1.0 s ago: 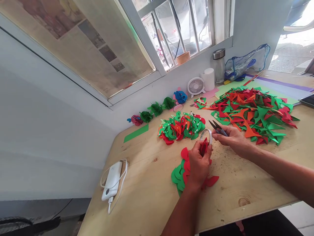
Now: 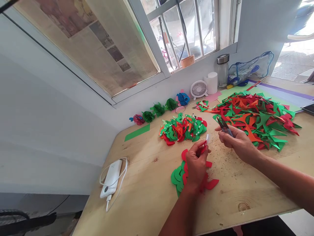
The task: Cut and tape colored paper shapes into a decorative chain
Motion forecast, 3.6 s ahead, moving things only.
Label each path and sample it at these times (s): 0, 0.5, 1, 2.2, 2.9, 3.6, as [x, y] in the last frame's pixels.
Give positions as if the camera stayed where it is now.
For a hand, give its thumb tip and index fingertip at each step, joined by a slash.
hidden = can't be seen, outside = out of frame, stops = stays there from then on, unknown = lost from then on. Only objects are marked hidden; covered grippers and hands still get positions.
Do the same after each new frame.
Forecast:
small thread snips: [225, 128] [213, 136] [213, 139] [214, 139] [214, 140] [214, 137]
right hand: [219, 133]/[216, 134] [214, 137]/[213, 147] [213, 141]/[216, 150] [212, 141]/[215, 148] [211, 143]/[214, 149] [213, 140]/[217, 147]

